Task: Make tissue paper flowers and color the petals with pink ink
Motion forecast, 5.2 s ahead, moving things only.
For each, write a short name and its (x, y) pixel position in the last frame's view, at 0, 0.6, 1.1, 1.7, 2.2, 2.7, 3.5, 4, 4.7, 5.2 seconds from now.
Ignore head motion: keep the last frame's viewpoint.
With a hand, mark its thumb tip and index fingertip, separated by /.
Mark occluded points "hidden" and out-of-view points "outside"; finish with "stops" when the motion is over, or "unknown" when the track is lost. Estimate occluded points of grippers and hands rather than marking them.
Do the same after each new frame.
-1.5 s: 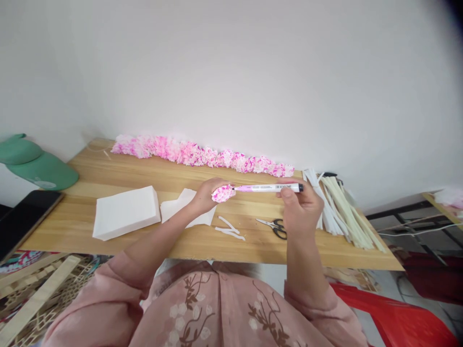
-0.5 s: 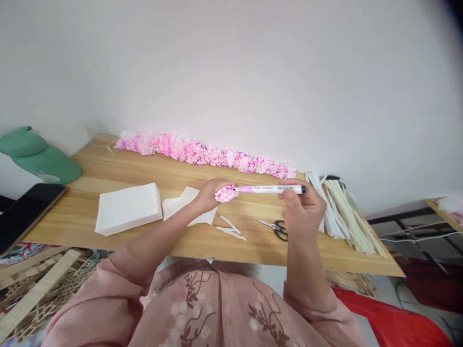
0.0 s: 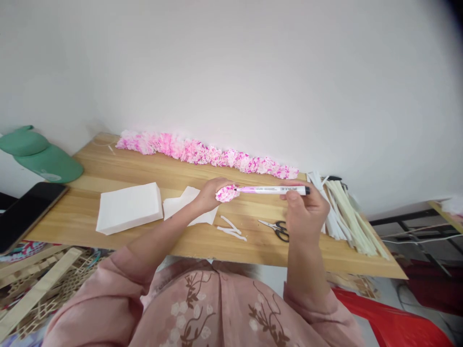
white marker pen with black end: (273, 190) (270, 189) (275, 191) (256, 193) (250, 193) (264, 195) (245, 205) (282, 205) (284, 198) (273, 193)
left hand: (234, 195)/(239, 188) (236, 196)/(239, 188) (234, 194)/(237, 187) (229, 191)/(232, 187) (227, 192)/(230, 191) (225, 191)/(229, 191) (225, 190)/(226, 193) (228, 192)/(231, 185) (233, 194)/(233, 182) (233, 196)/(235, 184)
right hand: (287, 189)/(285, 184) (282, 189)/(281, 183) (290, 191)/(288, 186) (260, 194)/(260, 188) (252, 196)/(253, 188) (275, 197)/(275, 190) (252, 209)/(250, 202) (297, 210)/(298, 204) (303, 201)/(299, 195) (289, 193)/(286, 188)

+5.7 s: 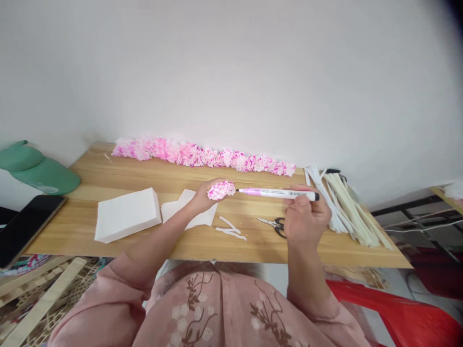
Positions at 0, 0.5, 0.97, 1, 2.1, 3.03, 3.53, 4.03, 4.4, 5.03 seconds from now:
pink-speckled tissue paper flower: (221, 190) (222, 191) (222, 192) (222, 192) (223, 195) (224, 199) (223, 195) (216, 185) stops
white marker pen with black end: (278, 194) (268, 198) (261, 199) (261, 199) hidden (261, 196) (284, 196) (282, 195) (273, 191) (278, 191)
right hand: (298, 194)/(293, 191) (282, 200)/(281, 194) (273, 201)/(273, 195) (272, 200)/(272, 194) unknown

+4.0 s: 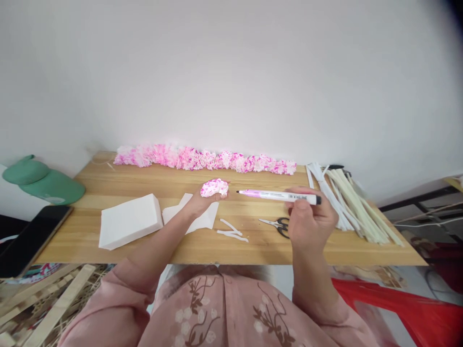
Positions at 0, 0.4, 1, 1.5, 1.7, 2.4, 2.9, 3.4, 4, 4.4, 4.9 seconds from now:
pink-speckled tissue paper flower: (214, 188) (216, 190) (215, 189) (216, 188) (216, 188) (218, 191) (219, 195) stops
white marker pen with black end: (279, 196) (269, 192) (275, 192) (264, 194) (260, 194) (276, 191) (269, 192) (263, 191) (278, 193) (261, 198) (249, 198)
right hand: (296, 197)/(293, 192) (287, 192)/(282, 187) (291, 192)/(288, 187) (276, 195)/(275, 189) (270, 195)/(270, 189) (290, 193)/(289, 187) (281, 194)/(281, 188) (274, 193)/(274, 187) (294, 195)/(292, 188) (275, 199)/(274, 192) (259, 199)/(258, 192)

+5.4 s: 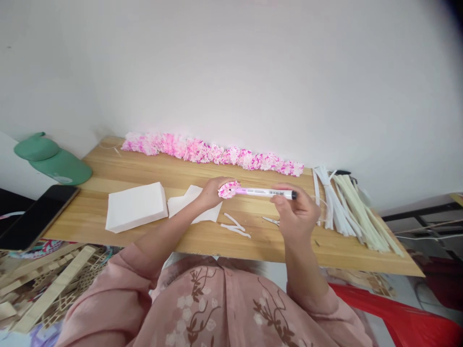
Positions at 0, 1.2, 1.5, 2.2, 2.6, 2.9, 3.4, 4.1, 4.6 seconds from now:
pink-speckled tissue paper flower: (229, 189) (224, 182) (222, 180) (223, 180) (225, 183) (228, 187) (232, 195) (233, 182) (230, 178)
white marker pen with black end: (263, 193) (357, 203) (342, 207) (323, 213) stops
left hand: (233, 192)/(239, 184) (235, 190)/(234, 176) (234, 187)/(231, 177) (235, 188)/(232, 176) (237, 191)/(234, 176) (239, 195)/(236, 176) (240, 201)/(243, 176) (238, 191)/(235, 175) (236, 184)/(231, 176)
right hand: (273, 194)/(272, 188) (376, 213)/(377, 201) unknown

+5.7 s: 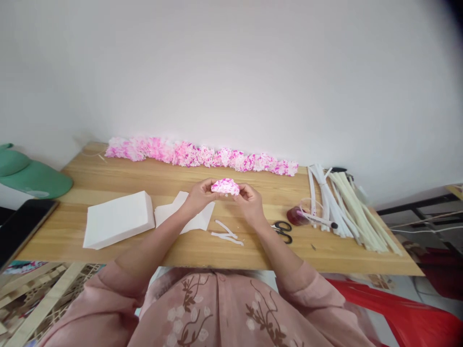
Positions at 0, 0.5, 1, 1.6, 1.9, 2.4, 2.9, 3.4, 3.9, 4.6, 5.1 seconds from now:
pink-speckled tissue paper flower: (225, 187) (222, 191) (223, 190) (224, 190) (224, 193) (226, 186) (224, 185) (222, 185) (223, 186) (318, 166) (307, 172)
right hand: (231, 193)/(233, 191) (228, 195)/(226, 195) (230, 195)/(226, 188) (231, 195)/(227, 194) (229, 195)/(226, 195) (232, 191)/(228, 186) (230, 192)/(227, 185) (228, 191)/(224, 186) (228, 191)/(226, 188) (329, 170)/(328, 167) (316, 174)/(315, 171)

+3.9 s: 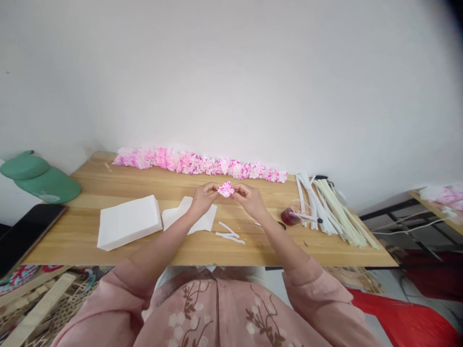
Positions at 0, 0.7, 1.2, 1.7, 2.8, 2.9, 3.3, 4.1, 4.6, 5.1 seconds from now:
pink-speckled tissue paper flower: (226, 190) (304, 173) (295, 180) hidden (293, 178) (292, 178) (289, 179) stops
right hand: (230, 194)/(228, 191) (313, 177)/(312, 174) (303, 181)/(301, 179) unknown

